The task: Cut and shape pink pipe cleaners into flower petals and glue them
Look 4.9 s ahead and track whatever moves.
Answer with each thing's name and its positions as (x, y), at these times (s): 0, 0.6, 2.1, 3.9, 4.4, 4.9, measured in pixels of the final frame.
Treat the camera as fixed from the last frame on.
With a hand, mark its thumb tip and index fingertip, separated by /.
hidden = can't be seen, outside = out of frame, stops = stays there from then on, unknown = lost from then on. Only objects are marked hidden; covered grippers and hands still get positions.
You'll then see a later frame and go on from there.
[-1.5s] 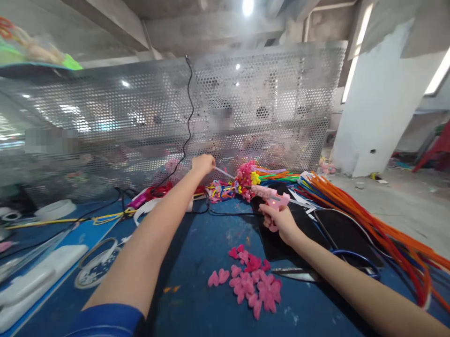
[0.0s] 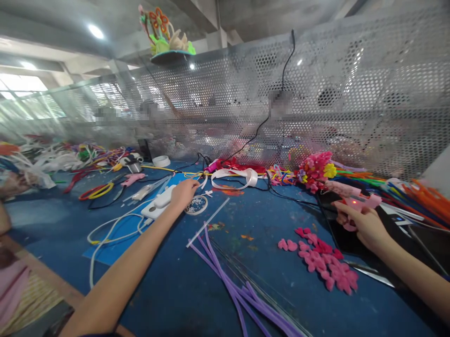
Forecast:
pink hot glue gun: (355, 198) (353, 200) (346, 197) hidden (347, 202) (344, 200)
left hand: (199, 186)/(201, 185) (208, 209)/(208, 197) (219, 209)/(219, 197) (208, 208)/(212, 210) (209, 211)/(213, 215) (209, 203)/(209, 205)

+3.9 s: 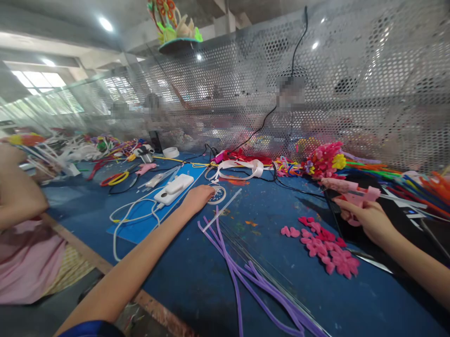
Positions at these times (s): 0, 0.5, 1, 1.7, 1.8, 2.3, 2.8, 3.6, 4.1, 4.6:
pink hot glue gun: hidden (352, 191) (349, 189) (315, 177) (304, 174) (292, 174) stops
left hand: (213, 195)/(217, 196) (214, 197)/(218, 201) (214, 190)/(215, 192) (217, 187)/(218, 189) (219, 187)/(218, 190) (289, 224)/(297, 223) (283, 221)/(285, 217) (286, 217)/(286, 218) (282, 186)/(291, 199) (286, 194)/(293, 191)

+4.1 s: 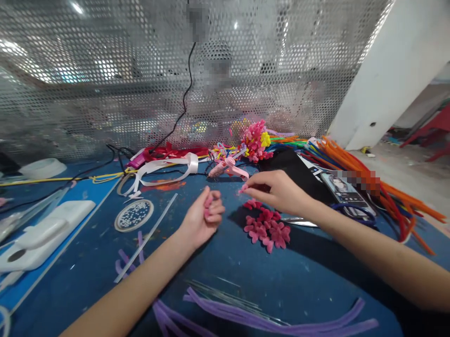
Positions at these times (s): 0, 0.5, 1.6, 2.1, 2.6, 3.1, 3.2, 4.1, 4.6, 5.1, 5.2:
left hand: (213, 189)/(224, 202) (221, 195)/(227, 190) (215, 187)/(216, 191) (209, 194)/(209, 196) stops
right hand: (246, 193)/(243, 195) (254, 202)/(249, 198) (255, 205)/(250, 204) (251, 204)/(243, 207) (270, 219)/(259, 217) (263, 187)/(256, 189) (261, 192)/(253, 192) (262, 192)/(255, 193) (275, 211)/(265, 204) (280, 211)/(272, 206) (290, 226)/(282, 219)

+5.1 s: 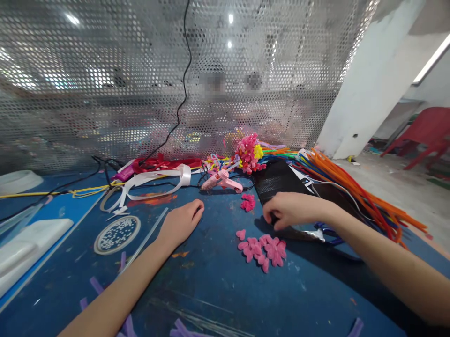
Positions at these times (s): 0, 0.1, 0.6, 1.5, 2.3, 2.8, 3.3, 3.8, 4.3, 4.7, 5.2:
pile of pink petals: (262, 249) (262, 249) (270, 247) (258, 254) (258, 254) (258, 254) (258, 254) (258, 254) (262, 266) (281, 243) (282, 241)
left hand: (201, 210)/(202, 212) (204, 210)/(205, 212) (251, 192)/(255, 197) (239, 230)/(240, 234) (243, 234)/(239, 236) (230, 216)/(235, 217) (246, 230)/(247, 229) (241, 217)/(249, 214) (240, 228)/(245, 225) (252, 245)/(256, 244) (249, 235)/(257, 237)
right hand: (276, 227)/(268, 221) (286, 243)/(278, 235) (296, 229)/(294, 230) (256, 237)/(253, 237) (252, 225)/(254, 226) (246, 231)/(244, 229) (242, 239)/(244, 241) (254, 244)/(257, 247) (261, 260)/(258, 251) (269, 219)/(271, 219) (280, 235)/(278, 235)

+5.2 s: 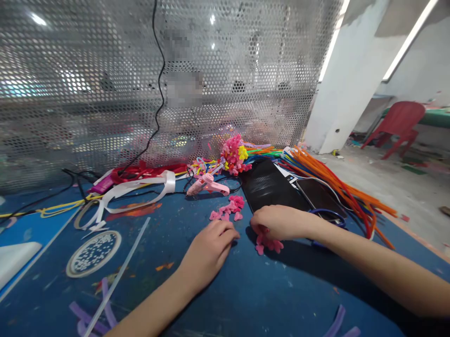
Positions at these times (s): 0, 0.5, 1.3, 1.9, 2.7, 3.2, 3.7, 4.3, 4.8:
pile of pink petals: (267, 242) (266, 244) (261, 238) (232, 211) (233, 211) (233, 211) (235, 213) (225, 228) (237, 226)
left hand: (234, 239)/(242, 240) (234, 223)/(229, 239) (229, 240)/(237, 231) (227, 240)/(238, 238) (215, 217)/(205, 211) (230, 245)/(236, 231) (229, 243)/(230, 219) (233, 246)/(223, 210) (236, 233)/(245, 227)
right hand: (266, 235)/(264, 236) (258, 249)/(257, 243) (270, 240)/(270, 236) (256, 226)/(253, 216) (265, 262)/(259, 253) (232, 222)/(234, 233) (234, 144)/(232, 122) (239, 199)/(230, 191) (232, 209)/(224, 201)

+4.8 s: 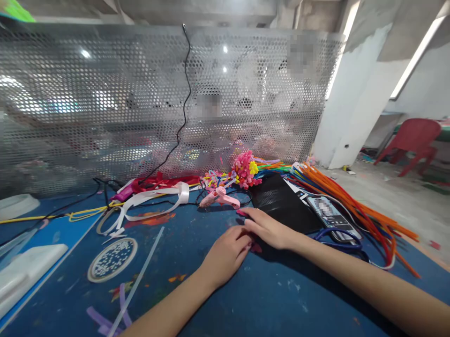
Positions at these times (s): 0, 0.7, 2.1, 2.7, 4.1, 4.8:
pile of pink petals: (250, 240) (254, 251) (251, 251) (252, 249) (252, 255) (252, 255)
bundle of orange and multicolored pipe cleaners: (346, 199) (346, 199) (346, 199) (346, 195) (351, 164) (331, 204)
left hand: (249, 247)/(258, 241) (259, 266)/(265, 249) (257, 267)/(257, 241) (257, 263)/(257, 239) (256, 244)/(256, 213) (290, 214)/(287, 203)
right hand: (246, 222)/(238, 213) (244, 222)/(240, 215) (297, 179)/(311, 159) (322, 188)/(321, 188) (315, 166)/(315, 163) (298, 179)/(300, 189)

